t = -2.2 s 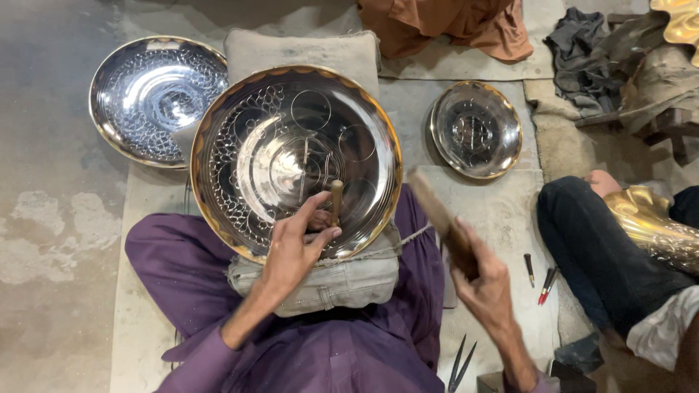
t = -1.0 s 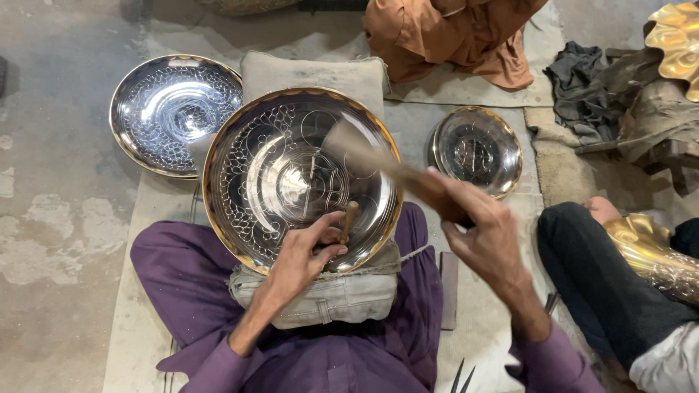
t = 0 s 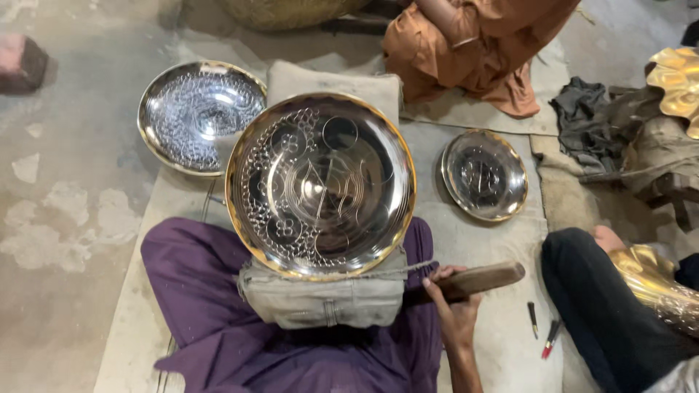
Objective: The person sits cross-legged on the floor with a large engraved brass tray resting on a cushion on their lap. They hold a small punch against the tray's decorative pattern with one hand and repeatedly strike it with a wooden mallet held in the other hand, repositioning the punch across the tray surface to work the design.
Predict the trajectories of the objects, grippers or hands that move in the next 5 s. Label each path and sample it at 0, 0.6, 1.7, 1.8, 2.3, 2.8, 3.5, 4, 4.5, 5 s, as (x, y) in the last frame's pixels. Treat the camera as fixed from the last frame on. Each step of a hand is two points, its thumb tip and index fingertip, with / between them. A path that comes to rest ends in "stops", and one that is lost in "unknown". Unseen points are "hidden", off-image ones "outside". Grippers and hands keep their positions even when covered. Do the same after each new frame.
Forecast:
wooden mallet: (472, 282) (471, 283) (462, 196) (456, 197) (433, 203) (422, 179) (345, 173) (350, 172) (391, 193) (444, 149)
small punch: (309, 216) (289, 213) (358, 202) (365, 208) (370, 219) (359, 207) (319, 202) (330, 202) (360, 212) (269, 197)
left hand: (402, 360)/(401, 357) (298, 221)/(298, 204) (350, 228)/(366, 189) (351, 230)/(370, 195) (352, 235)/(374, 209) (348, 229)/(360, 197) (337, 219)/(317, 190) (339, 224)/(326, 193) (346, 231)/(360, 200) (290, 198)/(272, 178)
right hand: (426, 285)/(443, 276) (402, 283)/(414, 280) (429, 247)/(439, 239) (428, 244)/(439, 235) (431, 243)/(443, 219) (432, 233)/(436, 192) (404, 196)/(374, 150) (422, 198)/(385, 154) (433, 237)/(431, 202) (415, 210)/(431, 198)

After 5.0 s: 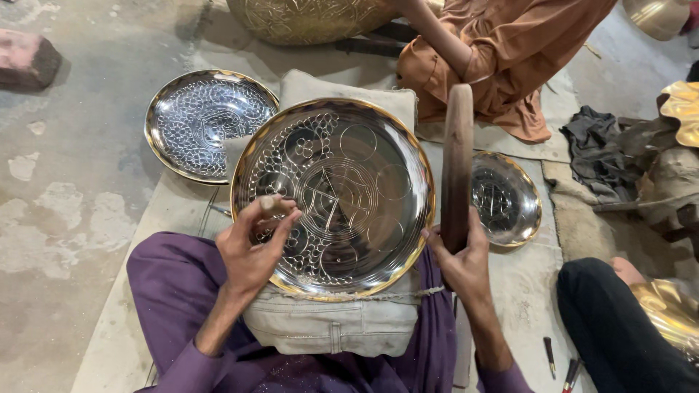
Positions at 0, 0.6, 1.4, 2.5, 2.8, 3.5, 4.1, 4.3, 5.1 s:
wooden mallet: (457, 169) (468, 197) (509, 255) (419, 251) (452, 247) (397, 184) (333, 140) (330, 168) (337, 173)
small punch: (273, 207) (294, 190) (377, 237) (376, 254) (376, 244) (345, 213) (318, 213) (317, 216) (312, 219)
left hand: (295, 210)/(278, 188) (306, 210)/(295, 176) (350, 257)/(377, 230) (347, 262)/(376, 241) (347, 257)/(374, 230) (336, 240)/(341, 205) (330, 238)/(316, 208) (331, 239)/(313, 209) (331, 235)/(313, 217)
right hand: (425, 231)/(442, 219) (432, 252)/(451, 237) (442, 285)/(453, 280) (431, 287)/(443, 269) (431, 279)/(446, 256) (438, 236)/(443, 190) (410, 193)/(376, 137) (409, 193)/(367, 148) (412, 209)/(382, 156)

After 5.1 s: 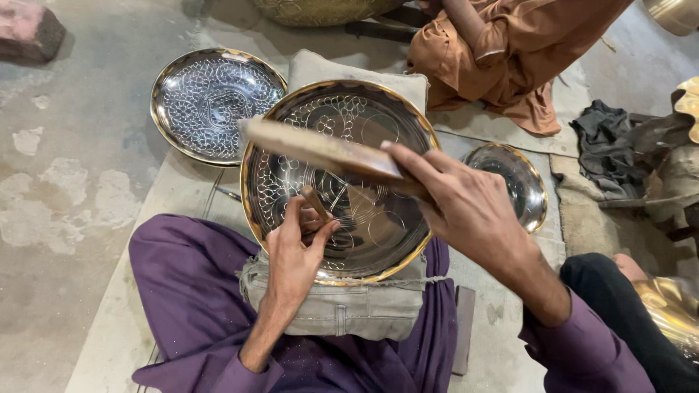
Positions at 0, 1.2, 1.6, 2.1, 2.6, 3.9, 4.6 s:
wooden mallet: (344, 158) (330, 128) (366, 171) (391, 186) (434, 213) (407, 217) (444, 224)
small punch: (317, 204) (321, 202) (335, 203) (355, 207) (376, 228) (365, 227) (364, 226)
left hand: (335, 221)/(318, 202) (338, 223)/(320, 199) (342, 226)/(332, 193) (345, 231)/(352, 198) (351, 247)/(375, 217) (344, 248)/(370, 213) (341, 246)/(363, 211)
right hand: (418, 197)/(391, 142) (418, 178)/(393, 129) (433, 188)/(409, 149) (452, 218)/(443, 183) (448, 260)/(458, 229) (441, 270)/(448, 238) (435, 269)/(441, 235)

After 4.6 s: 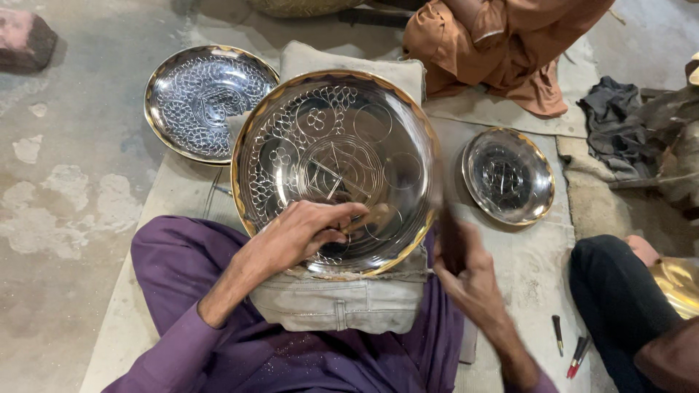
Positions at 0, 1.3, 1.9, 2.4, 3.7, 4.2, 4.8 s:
wooden mallet: (448, 213) (319, 153) (316, 127) (320, 142) (466, 256) (475, 217) (477, 148)
small punch: (366, 218) (310, 211) (320, 208) (319, 208) (377, 236) (358, 198) (382, 213)
left hand: (343, 240)/(363, 204) (329, 233)/(306, 207) (337, 230)/(315, 196) (336, 231)/(318, 200) (343, 251)/(375, 225) (341, 228)/(364, 192) (360, 236)/(386, 204)
right hand: (440, 259)/(445, 224) (403, 188)/(355, 146) (409, 187)/(379, 122) (408, 183)/(382, 131) (440, 285)/(448, 260) (434, 260)/(446, 252) (435, 210)/(450, 200)

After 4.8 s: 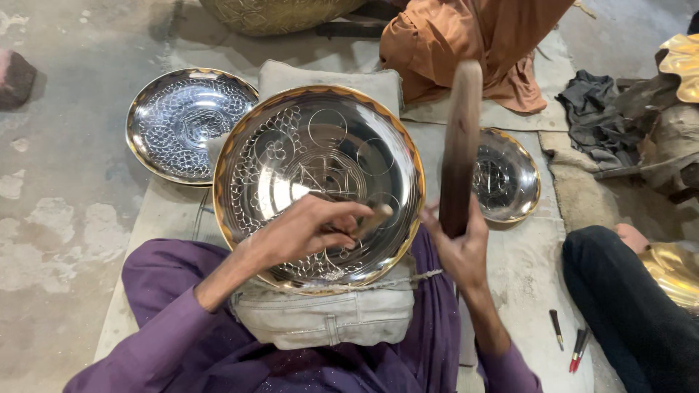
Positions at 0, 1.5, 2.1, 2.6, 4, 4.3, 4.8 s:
wooden mallet: (460, 150) (451, 283) (472, 213) (436, 153) (397, 189) (372, 185) (390, 188)
small punch: (371, 222) (386, 263) (372, 229) (355, 218) (327, 225) (317, 222) (333, 217)
left hand: (352, 246)/(375, 212) (355, 249)/(391, 248) (354, 250)/(374, 214) (348, 245)/(353, 206) (336, 240)/(320, 210) (334, 240)/(315, 217) (344, 242)/(335, 213)
right hand: (424, 214)/(439, 203) (434, 288)/(442, 279) (454, 255)/(465, 228) (445, 224)/(462, 177) (435, 195)/(396, 157) (418, 193)/(380, 155) (444, 210)/(416, 169)

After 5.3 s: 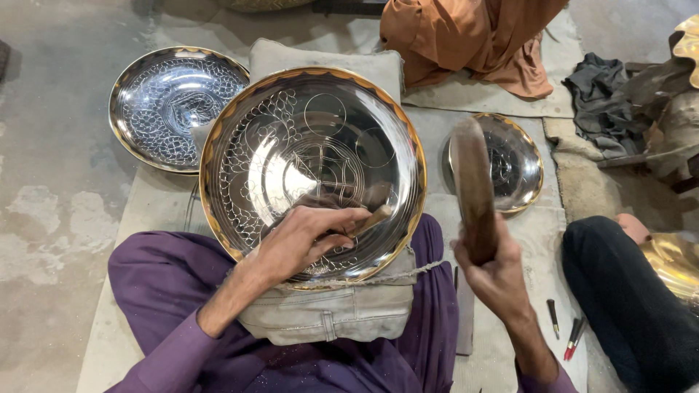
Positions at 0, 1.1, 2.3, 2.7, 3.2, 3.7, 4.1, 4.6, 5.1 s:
wooden mallet: (474, 192) (515, 305) (455, 286) (483, 230) (437, 212) (406, 142) (355, 132) (393, 135) (452, 183)
small punch: (370, 221) (387, 220) (389, 245) (383, 224) (358, 199) (330, 197) (331, 199) (349, 201) (362, 206)
left hand: (352, 246)/(368, 210) (361, 242)/(387, 212) (356, 245)/(385, 235) (349, 237)/(380, 212) (347, 223)/(356, 191) (342, 223)/(325, 186) (344, 226)/(330, 193) (349, 229)/(346, 192) (352, 235)/(358, 198)
right hand: (458, 248)/(464, 216) (427, 299)/(441, 294) (430, 292)/(437, 285) (446, 269)/(456, 264) (449, 268)/(467, 241) (452, 198)/(458, 148) (442, 189)/(409, 140) (455, 203)/(437, 150) (463, 228)/(460, 184)

